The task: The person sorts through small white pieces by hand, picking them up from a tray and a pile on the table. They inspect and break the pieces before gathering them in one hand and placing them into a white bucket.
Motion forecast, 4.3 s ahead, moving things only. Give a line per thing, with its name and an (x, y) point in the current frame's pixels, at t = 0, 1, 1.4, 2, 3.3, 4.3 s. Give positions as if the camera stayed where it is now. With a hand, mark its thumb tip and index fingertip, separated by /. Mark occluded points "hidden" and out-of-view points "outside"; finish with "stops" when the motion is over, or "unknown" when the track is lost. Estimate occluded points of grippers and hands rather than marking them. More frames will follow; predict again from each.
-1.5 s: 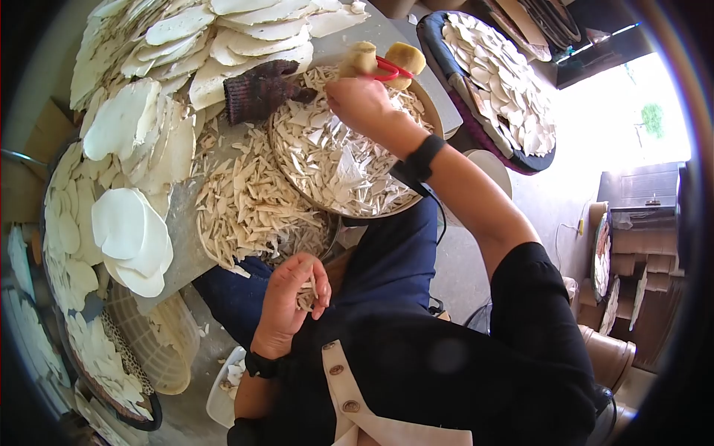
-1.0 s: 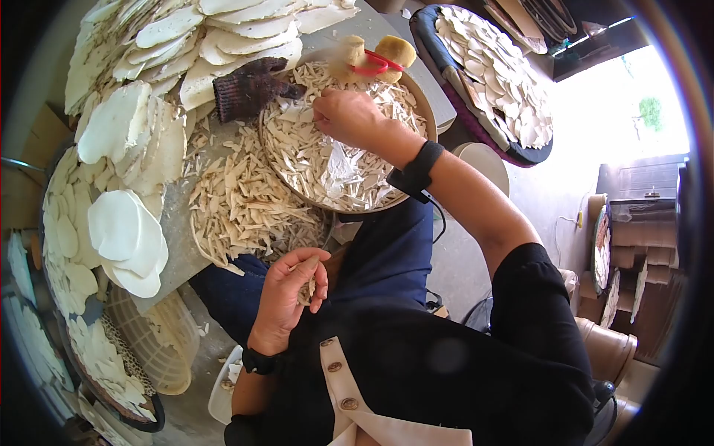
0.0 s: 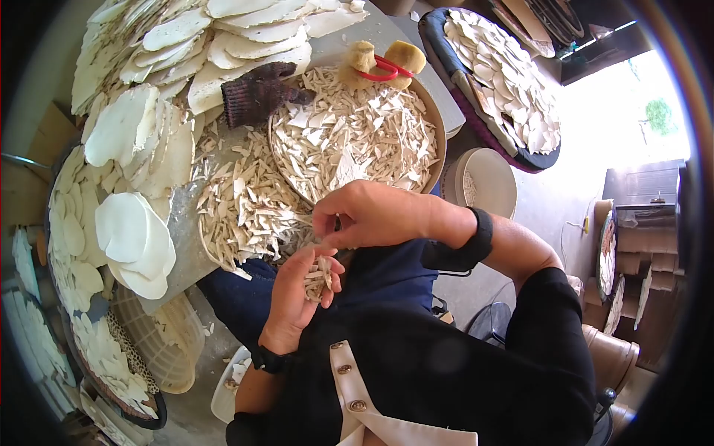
handful of small beige root scraps: (317, 279) (315, 295) (311, 293) (317, 296) (322, 293) (319, 282)
left hand: (316, 252)/(331, 251) (315, 263)/(326, 267) (309, 260)/(321, 266) (317, 263)/(328, 267) (326, 262)/(336, 265) (313, 250)/(332, 257)
right hand: (331, 224)/(328, 219) (301, 180)/(282, 159) (400, 154)/(387, 137) (344, 132)/(341, 129) (371, 168)/(374, 165) (344, 234)/(335, 219)

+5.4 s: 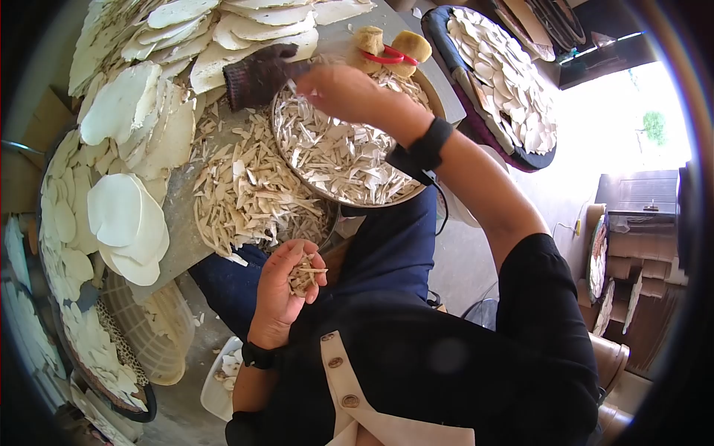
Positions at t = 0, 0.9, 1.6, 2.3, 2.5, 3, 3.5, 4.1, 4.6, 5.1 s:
left hand: (294, 245)/(311, 248) (309, 243)/(322, 244) (281, 236)/(310, 236) (308, 251)/(318, 261) (299, 245)/(309, 254) (308, 254)/(320, 253) (303, 253)/(313, 255) (312, 258)/(321, 249) unknown
right hand: (315, 99)/(303, 94) (363, 110)/(354, 112) (301, 252)/(302, 242) (313, 139)/(303, 110) (368, 169)/(350, 150) (329, 82)/(326, 81) (367, 101)/(353, 90) (330, 114)/(328, 112) (376, 103)/(364, 94) (378, 92)/(368, 85)

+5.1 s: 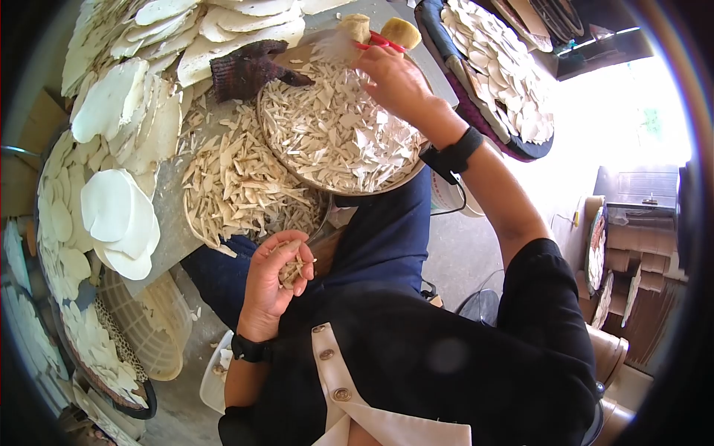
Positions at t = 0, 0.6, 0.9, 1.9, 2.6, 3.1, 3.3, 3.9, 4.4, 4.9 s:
handful of small beige root scraps: (290, 271) (292, 270) (289, 269) (333, 202) (327, 245) (311, 251) (315, 251) (309, 251) (313, 254) (307, 255)
left hand: (291, 242)/(303, 235) (295, 240)/(304, 236) (290, 239)/(301, 234) (340, 168)/(334, 169) (330, 212)/(342, 220) (313, 221)/(327, 220) (317, 219)/(330, 220) (310, 219)/(322, 220) stops
right hand: (365, 79)/(355, 72) (309, 133)/(302, 130) (316, 132)/(313, 125) (364, 142)/(363, 145) (360, 153)/(359, 149) (347, 134)/(351, 128) (366, 142)/(368, 132) (334, 154)/(316, 141) (377, 81)/(375, 75) (363, 92)/(358, 89)

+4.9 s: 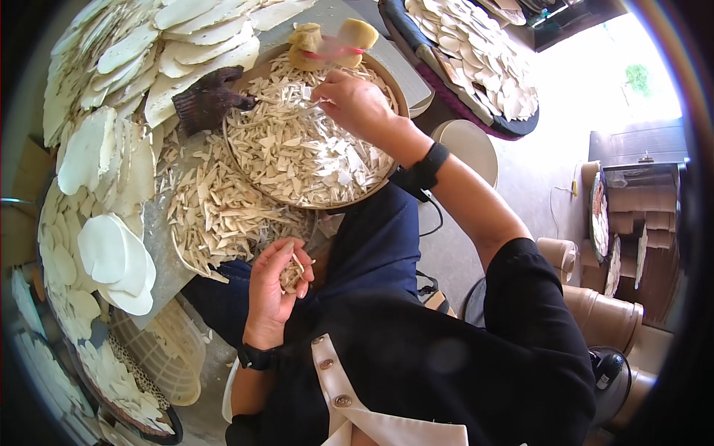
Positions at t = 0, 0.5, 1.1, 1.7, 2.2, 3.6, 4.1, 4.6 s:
handful of small beige root scraps: (290, 275) (287, 262) (286, 264) (270, 236) (269, 272) hidden hidden hidden
long narrow white root strip: hidden (312, 140) (282, 209) (263, 173) hidden hidden hidden hidden
left hand: (287, 245)/(298, 243) (281, 229)/(295, 227) (281, 230)/(292, 228) (260, 197)/(279, 203) (260, 247)/(273, 244) (274, 256)/(284, 253) (263, 259)/(266, 246) (269, 236)/(272, 232)
right hand: (324, 103)/(319, 100) (321, 143)/(320, 147) (296, 221)/(296, 221) (319, 249)/(317, 243) (305, 264)/(289, 253) (303, 149)/(298, 143) (303, 102)/(303, 95) (293, 237)/(289, 231)

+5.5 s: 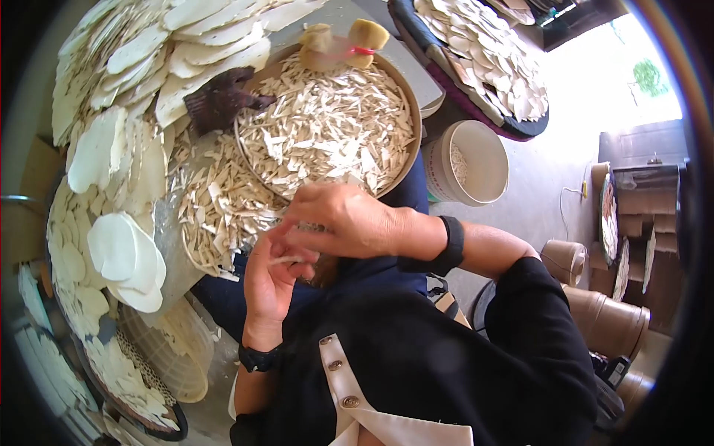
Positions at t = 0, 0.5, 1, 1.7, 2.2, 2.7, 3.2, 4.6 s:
thin white root sliver: (286, 260) (286, 280) (286, 278) (287, 278) (287, 278) (285, 277) (288, 276) (278, 264)
left hand: (264, 235)/(291, 232) (279, 253)/(291, 255) (277, 253)/(288, 252) (278, 253)/(288, 251) (278, 254)/(288, 252) (277, 253)/(287, 251) (280, 251)/(290, 248) (298, 239)/(298, 238)
right hand: (302, 244)/(291, 226) (369, 105)/(358, 87) (380, 110)/(382, 105) (345, 116)/(344, 113) (329, 109)/(332, 102) (325, 133)/(328, 128) (317, 158)/(312, 155) (305, 229)/(306, 223)

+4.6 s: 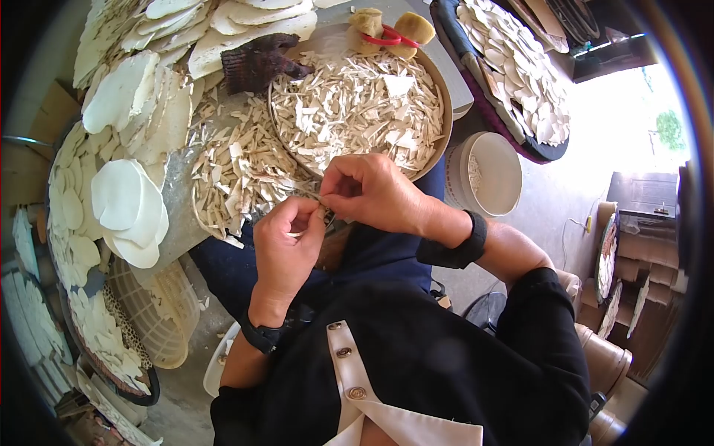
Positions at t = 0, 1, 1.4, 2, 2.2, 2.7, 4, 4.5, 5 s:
thin white root sliver: (293, 234) (300, 239) (283, 234) (282, 238) (281, 240) (280, 243) hidden hidden hidden
short white root stick: hidden hidden hidden hidden hidden hidden (333, 171) (339, 183) (345, 239)
left hand: (319, 212)/(318, 210) (317, 217)/(315, 216) (321, 212)/(322, 211) (319, 215)/(317, 214) (324, 221)/(322, 228) (312, 222)/(315, 226) (317, 183)/(330, 175) (320, 195)/(323, 185) (340, 226)/(353, 232)
right hand: (329, 202)/(331, 196) (333, 210)/(334, 204) (337, 209)/(336, 202) (337, 212)/(335, 207) (335, 192)/(338, 186) (344, 196)/(343, 193) (349, 172)/(349, 160) (355, 196)/(352, 184) (386, 127)/(381, 117)

